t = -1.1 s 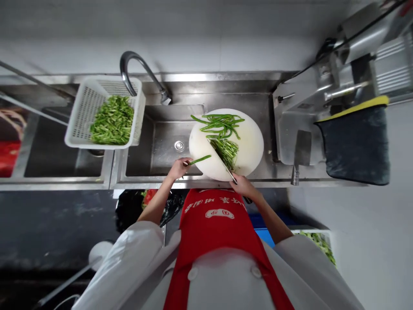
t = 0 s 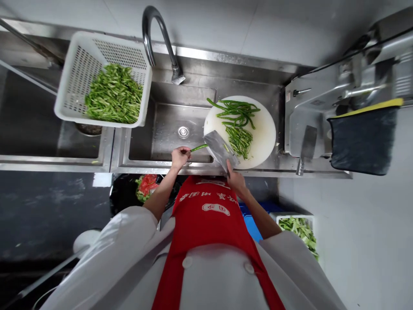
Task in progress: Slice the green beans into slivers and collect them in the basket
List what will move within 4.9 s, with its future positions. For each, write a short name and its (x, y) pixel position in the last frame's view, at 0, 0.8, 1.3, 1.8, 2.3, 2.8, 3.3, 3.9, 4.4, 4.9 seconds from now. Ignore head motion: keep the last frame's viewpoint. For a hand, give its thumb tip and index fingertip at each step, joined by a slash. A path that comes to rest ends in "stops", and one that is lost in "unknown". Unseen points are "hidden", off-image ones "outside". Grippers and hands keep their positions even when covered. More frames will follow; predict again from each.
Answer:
steel cleaver with black handle: (219, 149) (231, 143) (227, 136) (226, 136) (226, 135) (229, 134) (226, 130) (231, 138) (227, 133) (226, 131)
single green bean: (198, 147) (217, 140) (219, 137) (217, 137) (216, 135) (215, 131) (213, 129) (220, 139) stops
left hand: (190, 150)/(190, 149) (222, 147)/(225, 145) (225, 146)/(227, 145) (225, 146)/(226, 146) (224, 145)/(226, 145) (223, 140)/(223, 141) (222, 139)/(223, 140) (223, 143)/(224, 143) stops
right hand: (229, 175)/(231, 160) (242, 162)/(243, 164) (239, 159)/(239, 160) (239, 159)/(238, 160) (236, 157)/(235, 158) (237, 157)/(236, 157) (236, 156)/(234, 156) (244, 163)/(241, 163) (241, 158)/(238, 158) (238, 156)/(237, 156)

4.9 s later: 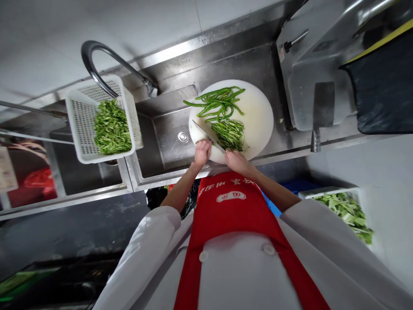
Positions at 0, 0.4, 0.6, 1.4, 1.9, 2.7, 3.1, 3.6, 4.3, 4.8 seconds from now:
steel cleaver with black handle: (208, 133) (208, 133) (218, 138) (221, 142) (225, 148) stops
single green bean: (206, 143) (206, 142) (212, 143) (214, 143) (215, 141) (214, 140) stops
right hand: (228, 156)/(229, 155) (226, 153)/(227, 154) (234, 154)/(236, 155) (237, 160)/(238, 160) (244, 166)/(245, 166) (242, 169)/(244, 169) (241, 169)/(242, 169) (237, 163)/(238, 163) (236, 161)/(238, 162) (240, 163)/(241, 164)

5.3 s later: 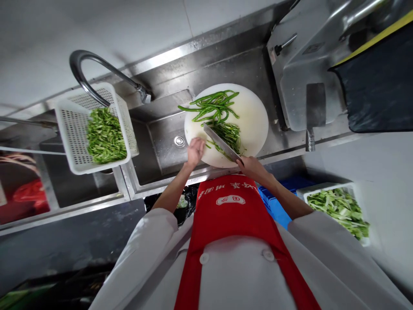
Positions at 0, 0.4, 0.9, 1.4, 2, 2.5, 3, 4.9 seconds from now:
steel cleaver with black handle: (221, 143) (216, 153) (226, 144) (232, 146) (231, 142) (243, 137) (263, 143) (255, 138)
handful of whole green beans: (205, 112) (206, 119) (199, 111) (211, 125) (173, 145) (193, 113) (195, 112) (200, 111)
long curved green bean: hidden hidden hidden hidden (191, 153) (203, 136) stops
left hand: (202, 141)/(203, 141) (205, 119)/(203, 123) (191, 107)/(189, 101) (202, 118)/(205, 125) (162, 129)/(163, 126) (179, 101)/(181, 102) (191, 103)/(187, 104) (175, 169)/(176, 168)
right hand: (237, 160)/(239, 163) (235, 168)/(237, 169) (242, 160)/(244, 164) (243, 160)/(244, 166) (247, 161)/(250, 167) (256, 161)/(259, 166) (269, 165)/(272, 169) (263, 157)/(269, 163)

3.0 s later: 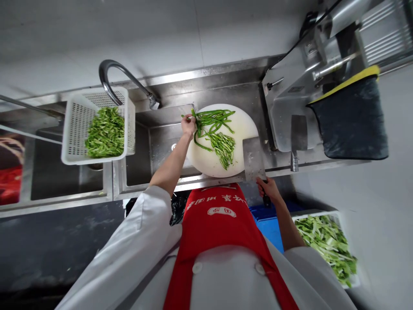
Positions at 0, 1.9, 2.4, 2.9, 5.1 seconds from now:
steel cleaver with black handle: (253, 158) (246, 153) (247, 154) (247, 155) (130, 133)
left hand: (194, 115)/(191, 115) (168, 171)/(169, 170) (178, 160)/(178, 158) (138, 211)/(137, 211) (75, 137)/(82, 136)
right hand: (256, 178)/(260, 183) (252, 171)/(257, 177) (253, 173)/(258, 180) (253, 173)/(257, 178) (140, 159)/(153, 162)

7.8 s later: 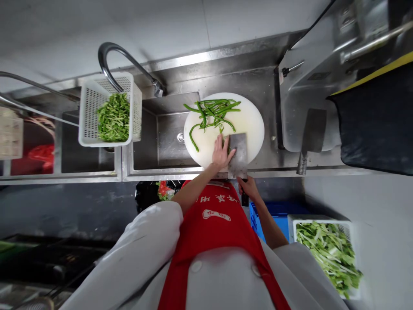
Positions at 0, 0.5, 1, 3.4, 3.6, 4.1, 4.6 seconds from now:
steel cleaver with black handle: (184, 153) (145, 153) (173, 148) (233, 157) (241, 163) (219, 155) (229, 156)
small clump of bean slivers: (224, 145) (137, 135) (108, 129) hidden hidden hidden hidden
long curved green bean: (191, 135) (191, 135) hidden (193, 142) (212, 150) (210, 146) (208, 142)
left hand: (233, 149)/(226, 135) (133, 138)/(131, 130) (94, 126)/(101, 124) (193, 145)/(195, 147) (205, 159)/(208, 158) (160, 182)/(164, 179) (171, 179)/(176, 177)

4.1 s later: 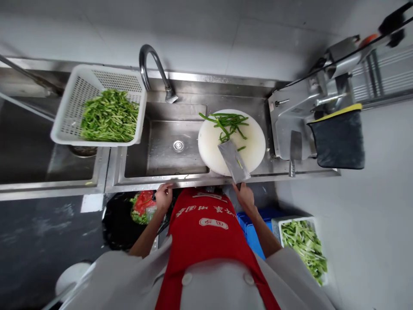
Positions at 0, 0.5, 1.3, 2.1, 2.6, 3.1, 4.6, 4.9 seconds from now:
steel cleaver with black handle: (234, 161) (244, 162) (269, 154) (251, 161) (252, 168) (241, 153) (226, 151) (220, 147)
long curved green bean: (225, 153) (224, 149) (227, 140) (226, 140) (225, 140) (213, 147) (215, 158) (221, 156)
left hand: (171, 188)/(174, 185) (186, 183)/(190, 182) (238, 155)/(241, 154) unknown
right hand: (233, 184)/(239, 187) (241, 181)/(247, 186) (275, 182)/(277, 187) (269, 178)/(275, 182) (271, 183)/(276, 186) (255, 168)/(258, 174) (241, 162)/(241, 162) (237, 159)/(237, 158)

